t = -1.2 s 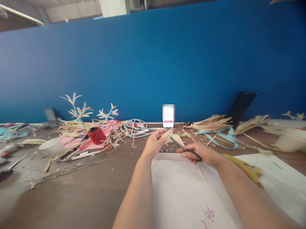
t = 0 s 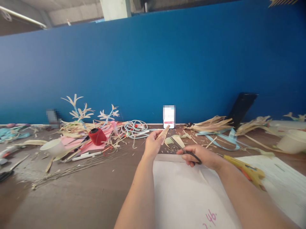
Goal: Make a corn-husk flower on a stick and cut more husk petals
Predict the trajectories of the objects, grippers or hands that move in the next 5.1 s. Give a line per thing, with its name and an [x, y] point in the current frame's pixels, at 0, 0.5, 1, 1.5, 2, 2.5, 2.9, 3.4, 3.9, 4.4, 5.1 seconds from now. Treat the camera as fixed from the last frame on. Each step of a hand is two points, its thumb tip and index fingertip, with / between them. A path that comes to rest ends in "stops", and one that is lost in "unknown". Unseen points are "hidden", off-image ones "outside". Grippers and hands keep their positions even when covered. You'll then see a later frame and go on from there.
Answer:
black-handled scissors: [184, 151] [187, 140] [188, 139] [190, 137] [192, 138] [194, 136] [194, 136] [176, 148] stops
pale corn-husk piece: [164, 134] [167, 134] [180, 142] [179, 142] [181, 143] [180, 142] [179, 140] [155, 130] stops
left hand: [166, 135]/[164, 131] [169, 137]/[168, 138] [180, 145]/[178, 148] [175, 144]/[176, 145] [179, 145]/[179, 147] [182, 151]/[180, 149] [181, 145]/[178, 148] [159, 130]/[158, 135] stops
right hand: [182, 155]/[177, 154] [179, 144]/[178, 139] [179, 142]/[180, 136] [180, 140]/[183, 134] [183, 141]/[185, 135] [184, 139]/[185, 134] [184, 138]/[185, 134] [172, 148]/[169, 149] [167, 154]/[166, 151] stops

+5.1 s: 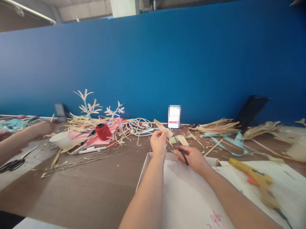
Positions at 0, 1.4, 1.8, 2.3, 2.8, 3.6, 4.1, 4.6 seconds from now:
pale corn-husk piece: [164, 128] [164, 129] [170, 130] [176, 134] [178, 136] [169, 128] stops
left hand: [166, 130]/[164, 133] [166, 130]/[165, 132] [171, 132]/[170, 134] [176, 137]/[175, 139] [177, 139]/[177, 140] [172, 133]/[169, 133] stops
right hand: [174, 151]/[172, 148] [177, 148]/[175, 148] [177, 152]/[174, 152] [180, 150]/[176, 148] [183, 148]/[177, 147] [176, 152]/[173, 151] stops

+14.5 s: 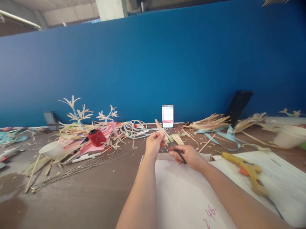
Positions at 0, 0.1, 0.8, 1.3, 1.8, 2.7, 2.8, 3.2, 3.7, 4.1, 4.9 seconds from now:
black-handled scissors: [175, 149] [175, 149] [177, 148] [175, 148] [176, 148] [186, 139] [187, 139] [185, 139] [185, 139] [184, 140] [175, 150]
pale corn-husk piece: [161, 130] [161, 130] [165, 131] [163, 131] [165, 133] [174, 138] [174, 138] [174, 139] [169, 135] [171, 135] [158, 130]
left hand: [165, 133]/[163, 137] [165, 133]/[163, 136] [169, 135]/[167, 138] [165, 133]/[164, 135] [166, 134]/[166, 136] [175, 140]/[172, 144] [175, 140]/[172, 144] [176, 140]/[172, 145] [171, 136]/[169, 139] [173, 138]/[172, 138] [160, 132]/[158, 132]
right hand: [170, 153]/[169, 151] [171, 153]/[169, 150] [171, 151]/[169, 149] [170, 152]/[169, 149] [171, 151]/[169, 149] [179, 142]/[178, 135] [180, 142]/[178, 135] [178, 144]/[177, 136] [178, 143]/[177, 136] [177, 143]/[176, 136] [170, 152]/[169, 153]

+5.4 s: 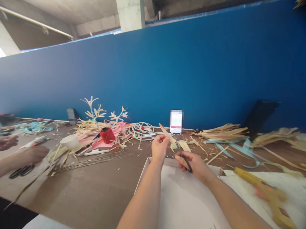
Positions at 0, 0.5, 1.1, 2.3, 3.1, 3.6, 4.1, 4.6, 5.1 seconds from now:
black-handled scissors: [182, 155] [183, 155] [182, 154] [181, 155] [187, 155] [186, 156] [188, 154] stops
pale corn-husk piece: [167, 134] [168, 134] [168, 134] [171, 136] [172, 136] [171, 136] [177, 142] stops
left hand: [169, 137]/[167, 137] [169, 137]/[168, 137] [170, 137]/[168, 138] [171, 137]/[171, 140] [171, 139]/[172, 138] [170, 138]/[171, 137] [176, 144]/[176, 144] [176, 145]/[177, 144] [176, 144]/[175, 147]
right hand: [176, 156]/[175, 157] [176, 156]/[175, 158] [176, 155]/[176, 158] [176, 157]/[175, 158] [183, 157]/[180, 157] [181, 159]/[179, 160] [183, 158]/[180, 157] stops

